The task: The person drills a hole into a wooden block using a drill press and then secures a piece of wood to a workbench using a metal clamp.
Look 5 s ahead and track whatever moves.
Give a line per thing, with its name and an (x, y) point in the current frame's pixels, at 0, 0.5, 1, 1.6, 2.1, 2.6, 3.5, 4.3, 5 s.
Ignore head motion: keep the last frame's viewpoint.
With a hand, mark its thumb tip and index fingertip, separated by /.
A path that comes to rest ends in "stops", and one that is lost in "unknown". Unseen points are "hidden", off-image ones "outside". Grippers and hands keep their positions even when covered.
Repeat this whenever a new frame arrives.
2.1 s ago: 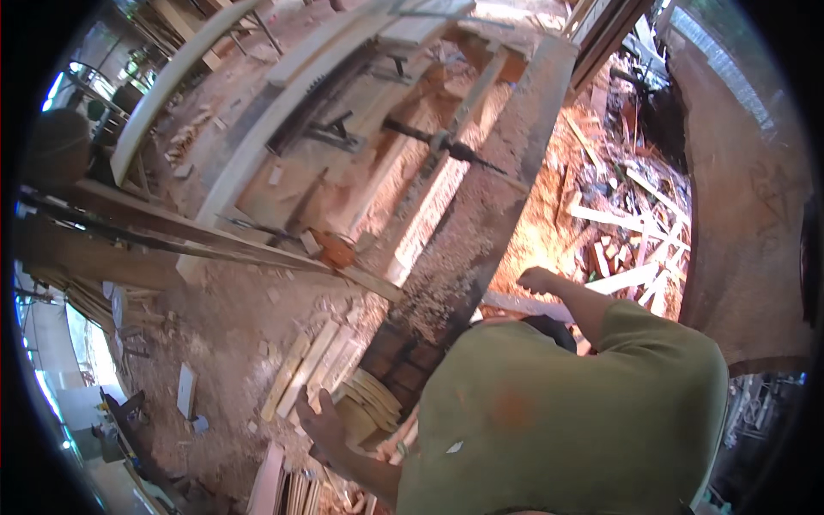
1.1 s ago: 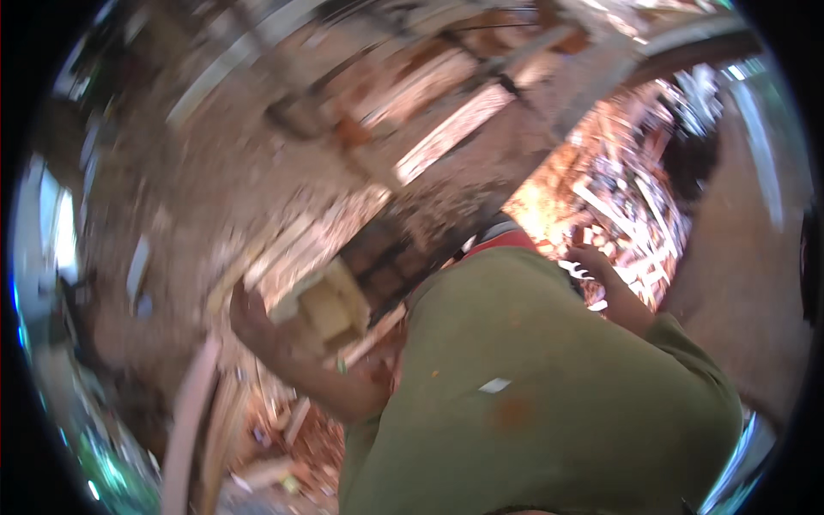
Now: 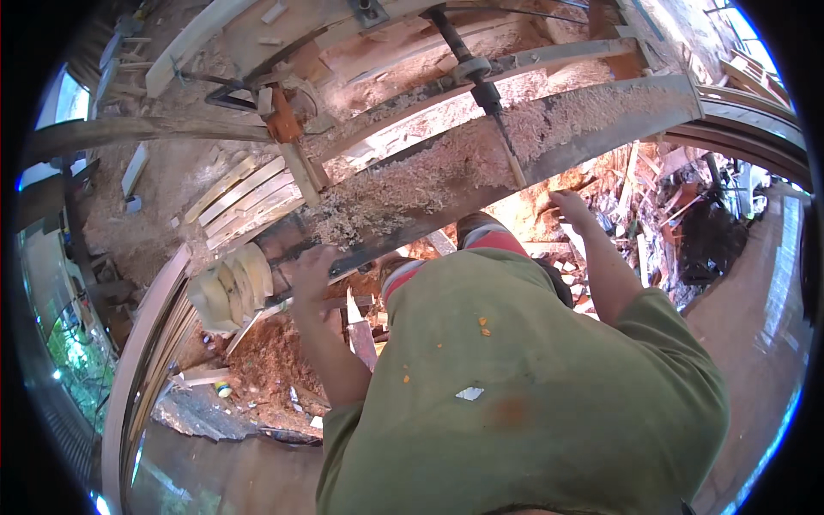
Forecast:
long dark checkered plank: (444, 178) (444, 178) (444, 178) (430, 188) (424, 193) (411, 196) (411, 196) (426, 189) (413, 191)
pair of curved wooden blocks: (221, 294) (221, 294) (221, 294) (221, 294) (221, 294) (211, 312) (194, 322) (215, 303) (309, 243)
left hand: (327, 247)/(325, 249) (348, 267)/(347, 273) (317, 203)/(310, 205) (323, 209)/(304, 212) (320, 213)/(297, 211) (239, 318)/(251, 314) (220, 328)/(229, 320) (219, 323)/(226, 311) (300, 270)/(298, 245)
right hand: (550, 194)/(549, 198) (563, 227)/(562, 231) (568, 254)/(569, 250) (560, 281)/(558, 281) (554, 257)/(553, 256) (569, 212)/(569, 210) (514, 190)/(519, 187) (473, 212)/(477, 211) (444, 173)/(439, 174)

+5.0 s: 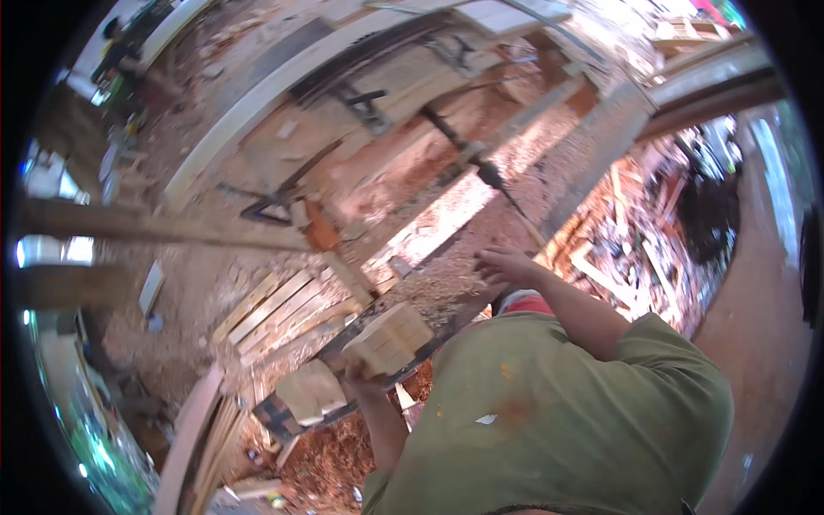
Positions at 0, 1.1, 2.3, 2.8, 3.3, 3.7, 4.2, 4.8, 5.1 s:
long dark checkered plank: (457, 277) (494, 244) (473, 266) stops
pair of curved wooden blocks: (389, 340) (612, 128) (622, 116) (621, 115) (611, 126) stops
curved wooden block: hidden hidden hidden hidden hidden (337, 379) (480, 322) (598, 181) (601, 153)
pair of curved wooden blocks: (312, 391) (312, 391) (312, 391) (312, 391) (311, 398) (313, 395) (446, 338) (567, 188) (564, 188)
left hand: (370, 369)/(359, 347) (523, 266)/(522, 275) (495, 335)/(489, 347) (457, 426)/(448, 432) (297, 412)/(274, 419) (316, 399)/(306, 395) (449, 357)/(440, 347) (559, 178)/(560, 183) (547, 187)/(538, 194)
right hand: (481, 255)/(474, 257) (617, 148)/(623, 144) (611, 127)/(612, 128) (619, 149)/(624, 132) (445, 284)/(433, 273) (344, 392)/(347, 372) (490, 334)/(482, 297) (606, 178)/(601, 170) (609, 162)/(612, 151)

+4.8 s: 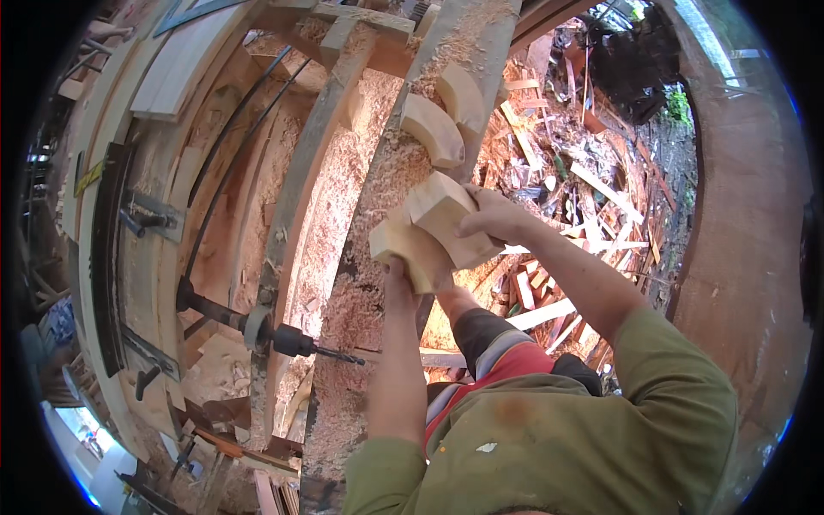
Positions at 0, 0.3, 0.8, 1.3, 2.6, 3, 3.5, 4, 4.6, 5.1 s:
long dark checkered plank: (350, 373) (350, 373) (350, 373) (350, 373) (337, 465) (311, 472) (304, 477) (337, 503) (341, 493) (341, 493)
pair of curved wooden blocks: (445, 116) (445, 116) (445, 116) (444, 95) hidden hidden hidden hidden hidden hidden
curved wooden block: (453, 219) (440, 168) (415, 160) (436, 145) hidden hidden hidden hidden hidden hidden
pair of curved wooden blocks: (409, 251) (402, 260) (406, 247) (410, 190) hidden hidden hidden hidden hidden hidden
curved wooden block: hidden hidden hidden hidden hidden (337, 394) (337, 394) (337, 394) (337, 394) (325, 412)
left hand: (388, 251)/(400, 238) (380, 272)/(377, 273) (445, 238)/(411, 265) (450, 182)/(422, 209) (349, 501)/(352, 493) (343, 512)/(355, 501) outside/(351, 508) (362, 493)/(358, 480) (350, 396)/(353, 389) (326, 411)/(325, 405)
right hand: (461, 228)/(452, 193) (455, 195)/(459, 154) (431, 176)/(434, 121) (448, 98)/(446, 73) (305, 476)/(296, 470) (313, 478)/(301, 471) (309, 475)/(307, 470) (301, 485)/(292, 478) (279, 503)/(261, 499) (267, 467)/(256, 454)

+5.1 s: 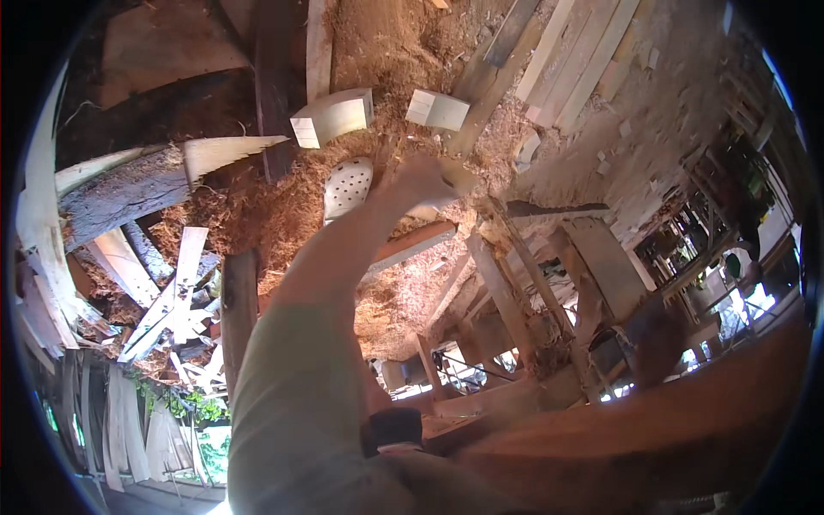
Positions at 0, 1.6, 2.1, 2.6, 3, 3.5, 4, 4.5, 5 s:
curved wooden block: (451, 176) (573, 247) (588, 263) (626, 364) (642, 436) outside (447, 508) (448, 498) (428, 459)
curved wooden block: (436, 109) (543, 221) (543, 224) (614, 318) (657, 396) (514, 512) (473, 480) (464, 479) (409, 446)
curved wooden block with pencil marks: (332, 117) (332, 117) (332, 113) (358, 200) (231, 347) outside (583, 496) (512, 502) (428, 428)
left hand: (451, 199)/(446, 186) (545, 276)/(531, 242) (334, 134)/(319, 99) (374, 207)/(376, 191) (243, 338)/(251, 316) outside (587, 494)/(600, 464) (514, 503)/(507, 480) (429, 427)/(423, 421)
right hand: (644, 299)/(641, 275) (595, 249)/(567, 229) (576, 267)/(585, 246) (675, 275)/(658, 239) (658, 411)/(655, 382) (525, 503)/(530, 495) (466, 490)/(464, 475) (447, 480)/(459, 471) (421, 451)/(422, 436)

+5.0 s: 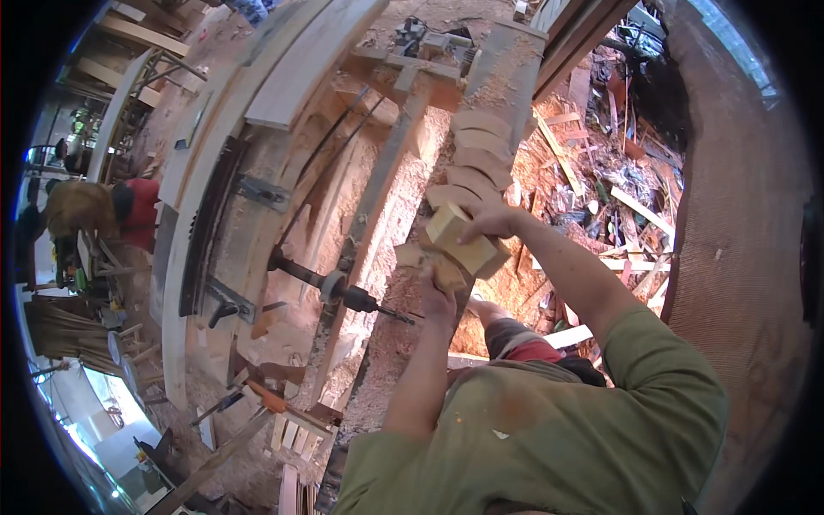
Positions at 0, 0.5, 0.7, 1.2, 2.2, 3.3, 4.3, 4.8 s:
long dark checkered plank: (390, 348) (390, 348) (390, 348) (390, 348) (390, 348) (401, 361) (399, 366) (404, 373)
curved wooden block: (461, 237) (541, 167) (492, 88) (480, 101) (465, 119) stops
curved wooden block: (479, 257) (457, 213) stops
curved wooden block with pencil marks: (430, 264) (435, 241) (431, 244) (457, 222) (465, 319) (443, 277) stops
left hand: (426, 268)/(434, 258) (430, 242)/(438, 232) (434, 249)/(441, 238) (465, 231)/(462, 225) (460, 362)/(451, 346) (378, 357)/(368, 362) (383, 335)/(379, 343) (391, 427)/(369, 448)
right hand: (464, 245)/(452, 223) (533, 165)/(542, 140) (495, 103)/(493, 76) (479, 102)/(489, 79) (463, 322)/(463, 289) (438, 297)/(447, 298) (450, 341)/(455, 334) (418, 347)/(406, 333)

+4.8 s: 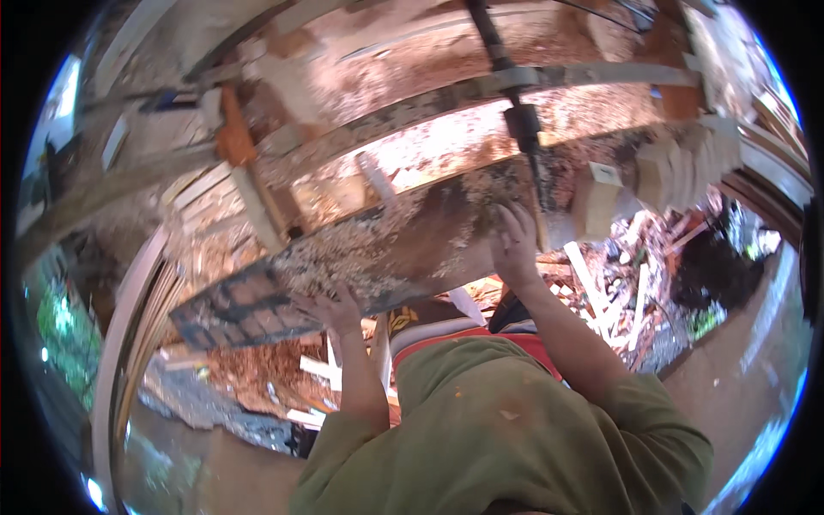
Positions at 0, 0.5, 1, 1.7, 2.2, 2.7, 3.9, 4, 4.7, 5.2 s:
long dark checkered plank: (438, 234) (445, 221) (435, 218) (424, 230) (422, 224) (379, 213) (413, 240) (416, 240) (413, 242) (417, 236)
left hand: (350, 277)/(301, 283) (428, 184)/(403, 187) (391, 179)/(371, 192) (381, 182)/(365, 197) (368, 181)/(352, 194) (364, 176)/(346, 189) (378, 187)/(365, 198) (382, 184)/(370, 197) (355, 199)/(342, 212) (355, 201)/(344, 212)
right hand: (498, 229)/(505, 204) (485, 226)/(494, 204) (483, 227)/(490, 204) (484, 227)/(493, 202) (509, 225)/(505, 219) (522, 215)/(515, 211) (456, 193)/(465, 174) (446, 191)/(454, 171) stops

